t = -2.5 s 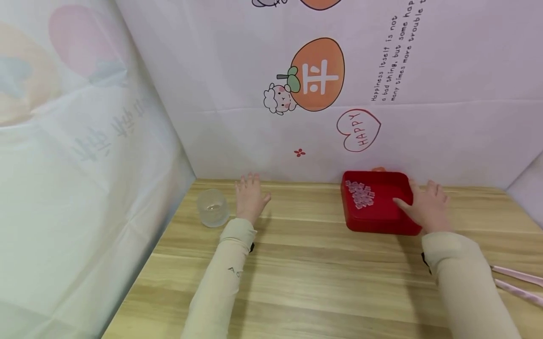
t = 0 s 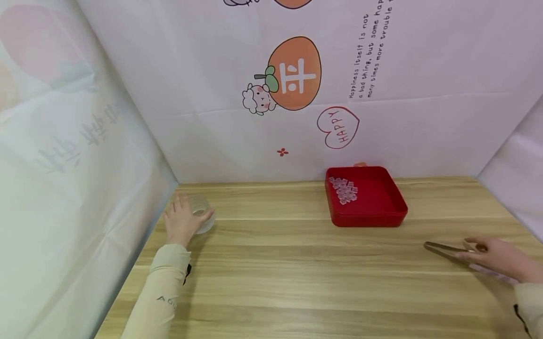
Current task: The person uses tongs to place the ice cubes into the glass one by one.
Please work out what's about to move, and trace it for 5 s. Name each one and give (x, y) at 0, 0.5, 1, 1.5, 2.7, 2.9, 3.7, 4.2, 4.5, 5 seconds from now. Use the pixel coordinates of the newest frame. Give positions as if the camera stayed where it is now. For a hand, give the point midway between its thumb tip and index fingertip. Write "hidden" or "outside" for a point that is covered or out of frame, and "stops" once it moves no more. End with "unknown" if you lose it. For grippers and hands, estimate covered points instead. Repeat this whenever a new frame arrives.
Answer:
clear glass: (200, 214) (199, 215) (200, 215) (200, 214) (200, 214) (201, 215) (209, 213) stops
pink-tipped metal tongs: (469, 258) (468, 257) (454, 249) (440, 240) stops
left hand: (203, 202) (201, 205) (202, 205) (201, 204) (202, 206) (203, 205) (213, 204) stops

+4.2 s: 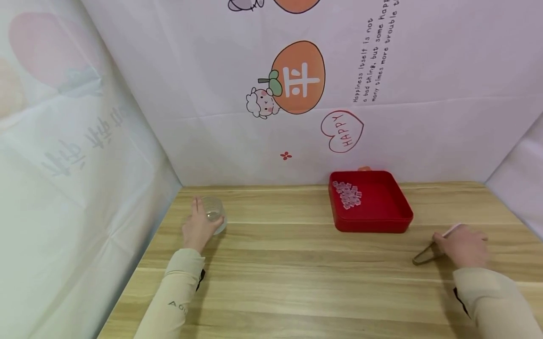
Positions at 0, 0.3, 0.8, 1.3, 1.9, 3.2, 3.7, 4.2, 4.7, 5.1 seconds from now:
clear glass: (212, 216) (213, 216) (215, 216) (221, 215) (229, 214) (245, 213) (249, 213) (255, 211) (262, 208) (265, 207)
pink-tipped metal tongs: (441, 246) (442, 247) (445, 247) (447, 247) (448, 246) (444, 236) (446, 231) (451, 228) (455, 222) (448, 212)
left hand: (215, 207) (217, 206) (219, 206) (225, 206) (234, 205) (250, 203) (254, 206) (259, 205) (266, 203) (271, 202)
right hand: (450, 239) (447, 241) (456, 240) (447, 243) (448, 244) (448, 235) (451, 228) (453, 225) (458, 220) (448, 209)

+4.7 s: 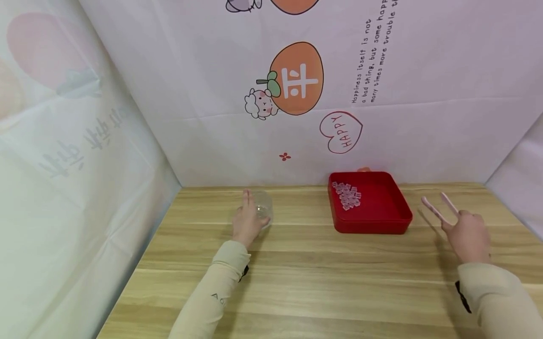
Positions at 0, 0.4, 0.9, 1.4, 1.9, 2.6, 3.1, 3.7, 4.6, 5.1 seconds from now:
clear glass: (260, 209) (264, 208) (270, 207) (276, 206) (285, 205) (292, 205) (297, 205) (307, 205) (318, 206) (320, 206)
pink-tipped metal tongs: (455, 223) (448, 213) (424, 206) (404, 207) (391, 208) (383, 208) stops
left hand: (265, 204) (270, 203) (276, 202) (281, 201) (290, 201) (298, 201) (302, 201) (311, 202) (322, 202) (325, 202)
right hand: (457, 221) (448, 210) (425, 205) (406, 206) (394, 211) (387, 212) (384, 212) (384, 212) (382, 210) (386, 209)

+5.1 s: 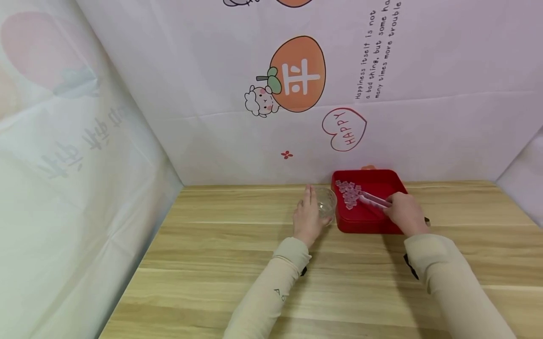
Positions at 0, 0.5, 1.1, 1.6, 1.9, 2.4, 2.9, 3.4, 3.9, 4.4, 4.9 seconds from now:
pink-tipped metal tongs: (388, 206) (392, 202) (386, 198) (367, 199) (362, 203) (360, 204) (359, 204) (363, 199) (381, 193) (380, 203) (377, 209)
clear ice cube: (360, 196) (363, 190) (354, 183) (334, 186) (329, 192) (327, 195) (326, 195) hidden hidden hidden hidden
right hand: (391, 208) (394, 203) (387, 198) (368, 199) (363, 204) (361, 206) (360, 207) (364, 201) (380, 191) (382, 203) (377, 210)

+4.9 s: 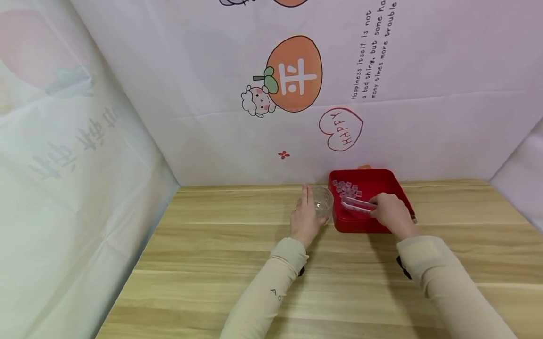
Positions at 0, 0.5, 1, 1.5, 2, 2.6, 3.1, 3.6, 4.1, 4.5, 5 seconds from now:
pink-tipped metal tongs: (373, 208) (374, 209) (373, 208) (375, 209) (381, 206) (387, 197) (376, 194) (362, 200) (360, 203) stops
clear ice cube: (344, 203) (345, 204) (344, 204) (347, 203) (351, 198) (353, 184) (340, 182) (328, 191) (326, 195) (326, 195) hidden
right hand: (374, 209) (375, 211) (374, 211) (376, 211) (381, 207) (385, 197) (375, 195) (363, 200) (360, 204) stops

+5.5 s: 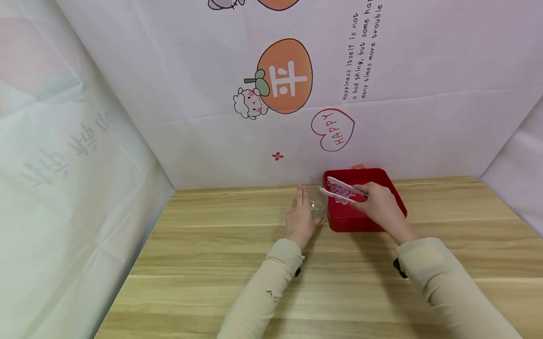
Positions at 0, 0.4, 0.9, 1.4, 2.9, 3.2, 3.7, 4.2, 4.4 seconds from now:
pink-tipped metal tongs: (357, 198) (365, 197) (368, 201) (369, 205) (374, 207) (378, 203) (382, 200) (381, 195) (373, 194)
clear ice cube: hidden hidden hidden (342, 199) (344, 199) (349, 193) (350, 188) (346, 181) (339, 180)
right hand: (358, 196) (364, 195) (368, 201) (369, 204) (373, 205) (377, 203) (380, 199) (378, 193) (371, 192)

